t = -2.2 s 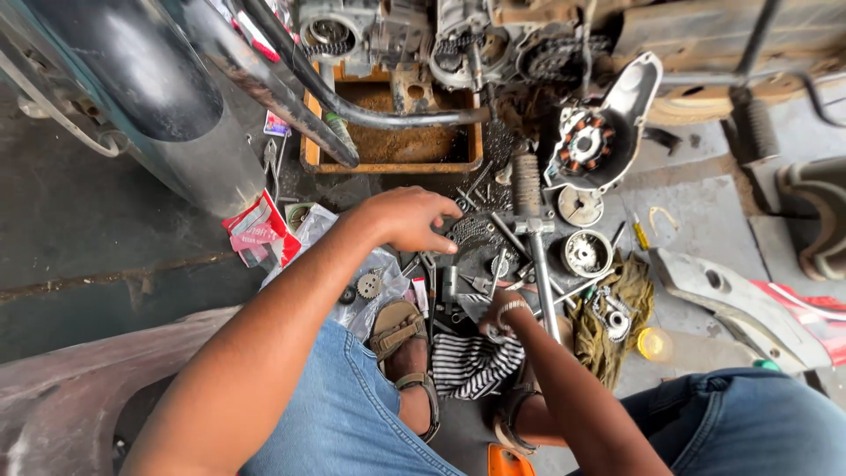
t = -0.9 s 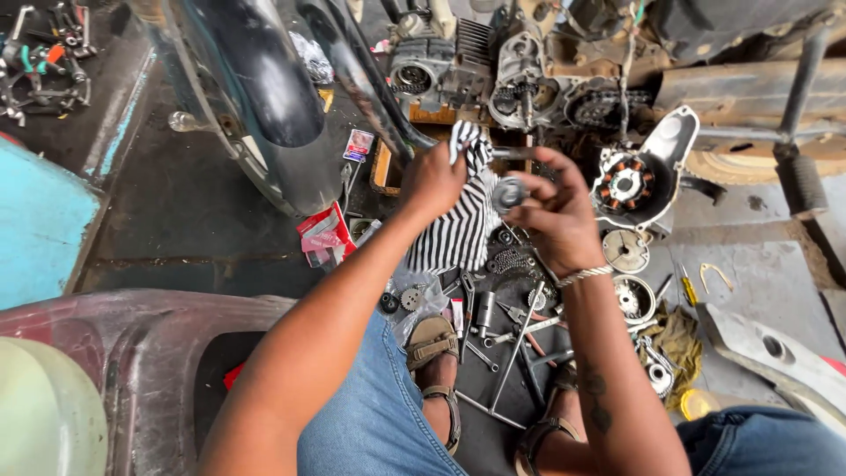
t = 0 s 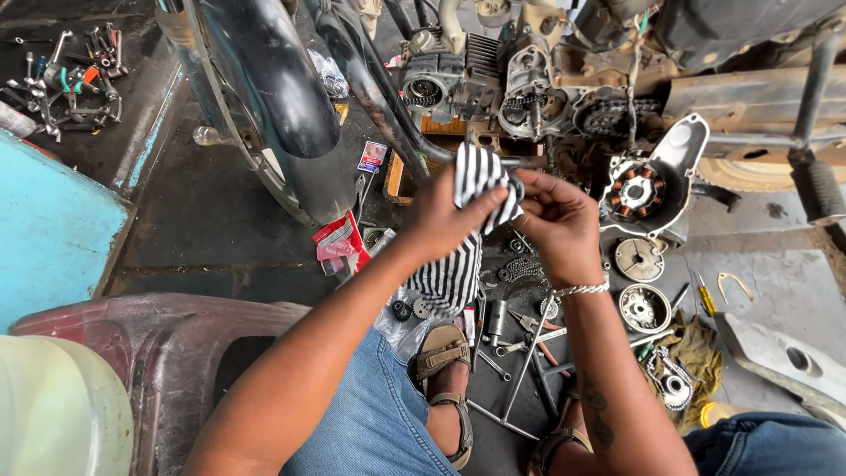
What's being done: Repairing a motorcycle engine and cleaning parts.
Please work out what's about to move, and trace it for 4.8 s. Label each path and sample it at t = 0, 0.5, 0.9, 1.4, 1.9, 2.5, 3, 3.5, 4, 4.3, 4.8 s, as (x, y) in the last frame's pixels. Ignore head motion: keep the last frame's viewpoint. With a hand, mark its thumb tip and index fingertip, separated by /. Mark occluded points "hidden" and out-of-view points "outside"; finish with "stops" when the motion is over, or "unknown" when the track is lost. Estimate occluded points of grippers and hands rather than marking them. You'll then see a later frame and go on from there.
black-and-white striped cloth: (463, 231) (483, 231) (475, 272) (465, 218) (458, 252) (435, 241) (454, 281) (453, 264) (479, 231) (520, 214) (489, 231)
small black roller wheel: (514, 190) (515, 187) (526, 177) (515, 183) (512, 191) (472, 249) (496, 209) (473, 184) (464, 175) (447, 170) (471, 198)
left hand: (492, 183)/(487, 176) (506, 186)/(497, 176) (498, 215)/(502, 225) (455, 173)/(462, 181) (493, 197)/(487, 188) (458, 182)/(420, 150) (477, 209)/(496, 193) (460, 186)/(493, 184) (437, 173)/(474, 162) (419, 165)/(460, 161) (466, 202)/(484, 192)
right hand: (512, 211)/(519, 174) (511, 212)/(526, 176) (533, 192)/(547, 158) (526, 195)/(531, 164) (515, 207)/(514, 168) (497, 266)/(479, 236) (514, 216)/(514, 191) (500, 225)/(506, 181) (481, 215)/(495, 192) (527, 200)/(536, 170) (488, 222)/(479, 201)

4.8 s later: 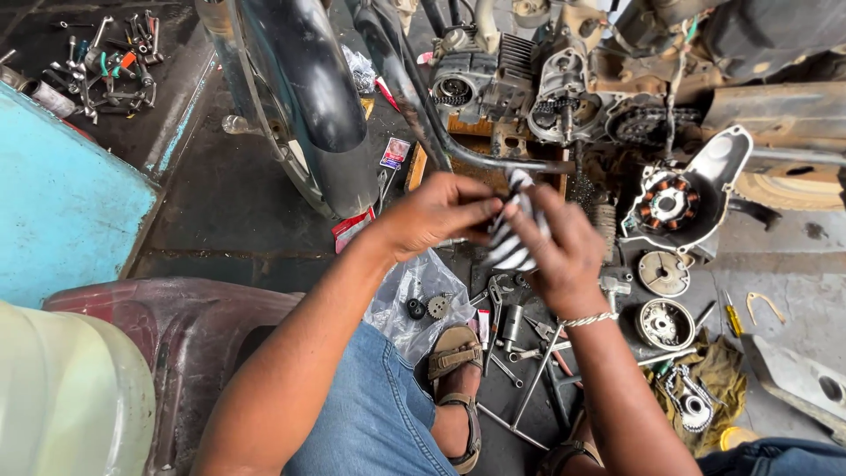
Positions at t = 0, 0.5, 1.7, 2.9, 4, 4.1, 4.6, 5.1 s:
black-and-white striped cloth: (513, 235) (497, 252) (583, 278) (504, 284) (550, 306) (546, 308) (550, 295) (541, 306)
small black roller wheel: (500, 202) (474, 211) (498, 208) (486, 230) (493, 226) (495, 228) stops
left hand: (495, 207)/(513, 197) (471, 201)/(491, 198) (490, 241)/(499, 180) (477, 261)/(488, 211) (486, 259)/(479, 202) (485, 261)/(481, 204) (486, 261)/(486, 207) (485, 266)/(490, 209)
right hand: (516, 227)/(508, 206) (505, 242)/(491, 207) (564, 255)/(562, 208) (503, 222)/(511, 216) (535, 270)/(530, 249) (528, 268)/(521, 248) (534, 246)/(544, 222) (521, 252)/(525, 227)

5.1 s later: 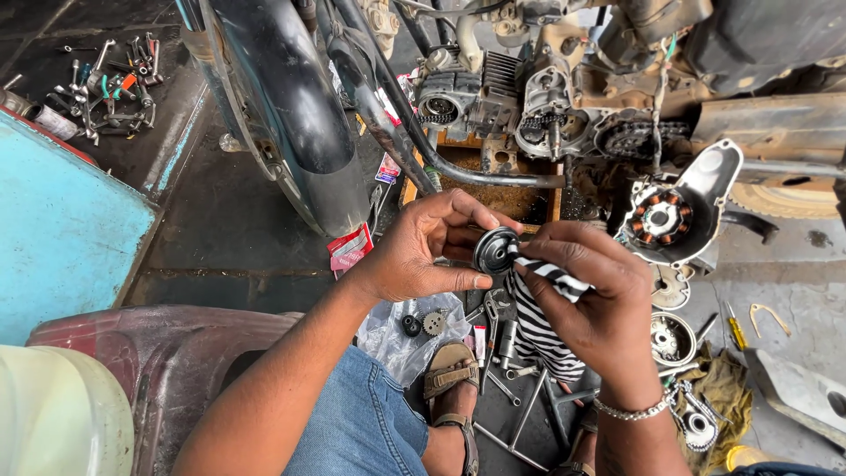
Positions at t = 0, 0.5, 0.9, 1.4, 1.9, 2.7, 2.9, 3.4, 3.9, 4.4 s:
black-and-white striped cloth: (543, 320) (525, 289) (522, 304) (505, 321) (415, 342) stops
small black roller wheel: (497, 251) (501, 260) (502, 251) (488, 235) (497, 256) (529, 233) (536, 236) (538, 194) (535, 181) (540, 163)
left hand: (485, 285)/(489, 227) (492, 296)/(517, 241) (483, 278)/(504, 223) (468, 266)/(487, 204) (485, 272)/(513, 225) (529, 247)/(502, 183) (527, 227)/(511, 170) (546, 131)/(591, 94) (545, 126)/(603, 92) (553, 134)/(598, 95)
right hand: (522, 271)/(525, 246) (511, 270)/(522, 249) (526, 252)/(542, 246) (497, 251)/(507, 234) (428, 299)/(431, 279) (528, 242)/(536, 220) (536, 239)/(545, 233) (539, 199)/(542, 194) (539, 185)/(541, 182) (541, 171)/(544, 169)

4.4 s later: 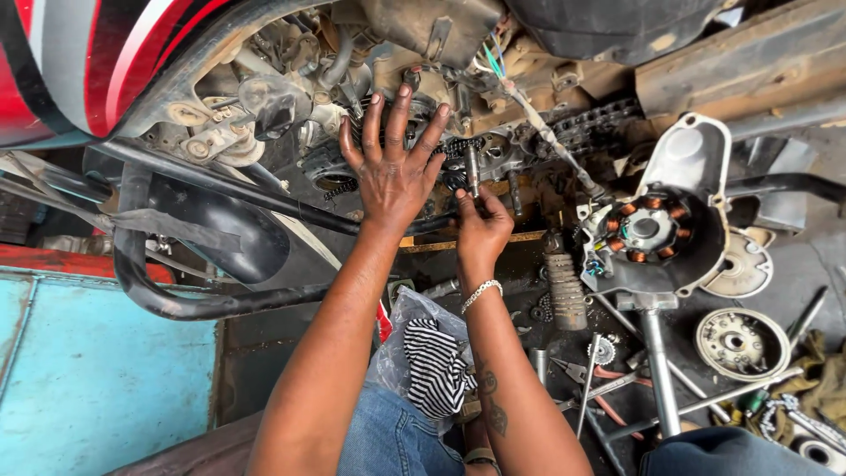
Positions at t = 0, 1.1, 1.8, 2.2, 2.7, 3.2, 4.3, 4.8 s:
small black roller wheel: (457, 181) (445, 164) (439, 161) (445, 157) (449, 160) (442, 159) hidden hidden
left hand: (446, 154)/(448, 112) (424, 150)/(435, 108) (450, 161)/(447, 102) (443, 155)/(448, 96) (426, 149)/(446, 107) (428, 148)/(436, 113) (479, 160)/(485, 96) unknown
right hand: (460, 193)/(468, 184) (442, 179)/(457, 167) (443, 179)/(463, 149) (444, 176)/(465, 149) (449, 168)/(462, 153) (445, 175)/(461, 150) (466, 182)/(484, 157) (495, 184)/(507, 168)

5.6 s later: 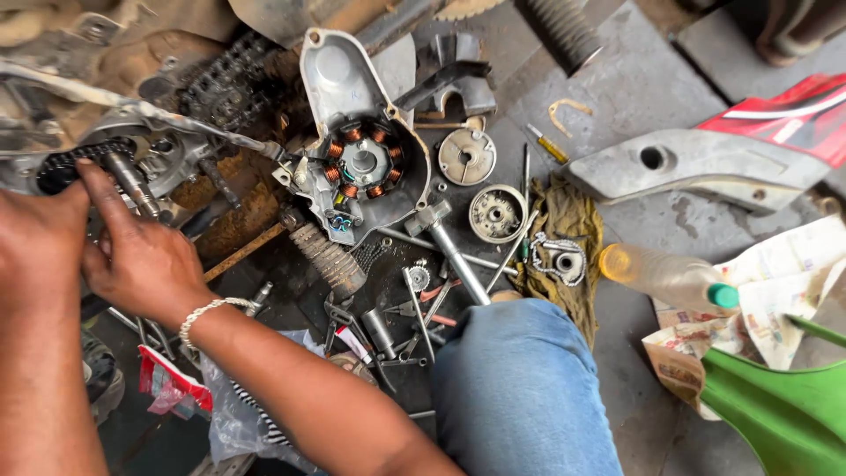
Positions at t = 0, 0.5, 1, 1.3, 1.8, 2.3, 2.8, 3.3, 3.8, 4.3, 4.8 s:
long screwdriver with green handle: (526, 198) (526, 198) (526, 198) (526, 198) (526, 198) (486, 206) (459, 278) (333, 343) outside outside outside
left hand: (66, 203)/(47, 194) (81, 158)/outside (43, 177)/outside (48, 178)/outside (40, 178)/outside (15, 158)/outside outside (15, 192)/outside (135, 196)/outside (126, 191)/outside (121, 190)/outside
right hand: (84, 248)/(86, 159) (250, 328)/(274, 320) (420, 325)/(433, 336) (429, 278)/(447, 279) (505, 242)/(510, 239) (498, 238)/(514, 228) (443, 277)/(461, 287) (446, 402)/(442, 360) (208, 397)/(220, 362) (208, 303)/(199, 283) (193, 294)/(184, 279)

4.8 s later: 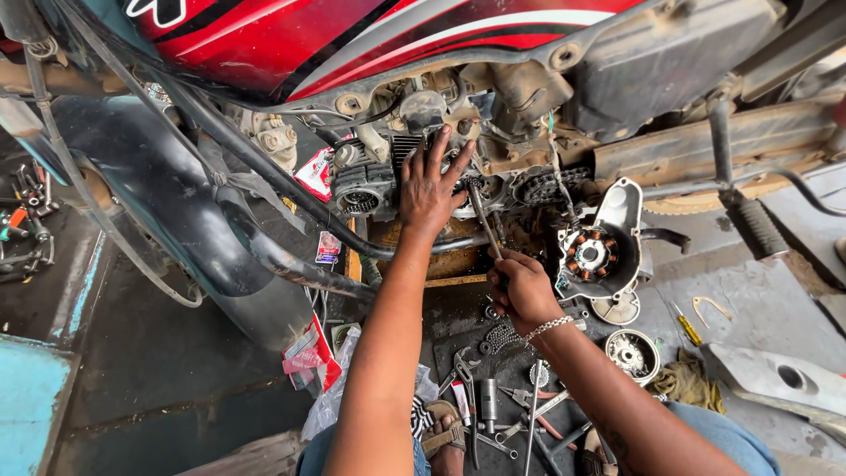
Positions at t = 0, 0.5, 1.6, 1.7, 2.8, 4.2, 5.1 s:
long screwdriver with green handle: (489, 233) (489, 229) (471, 218) (472, 219) (448, 227) (480, 207) (465, 208)
left hand: (467, 196)/(472, 143) (466, 196)/(472, 143) (474, 209)/(480, 224) (470, 209)/(475, 223) (439, 197)/(439, 198) (445, 176)/(442, 179) (439, 184)/(437, 189)
right hand: (501, 262)/(488, 253) (504, 257)/(497, 248) (484, 260)/(480, 245) (484, 259)/(479, 246) (469, 258)/(468, 235) (516, 234)/(511, 211) (498, 231)/(492, 215)

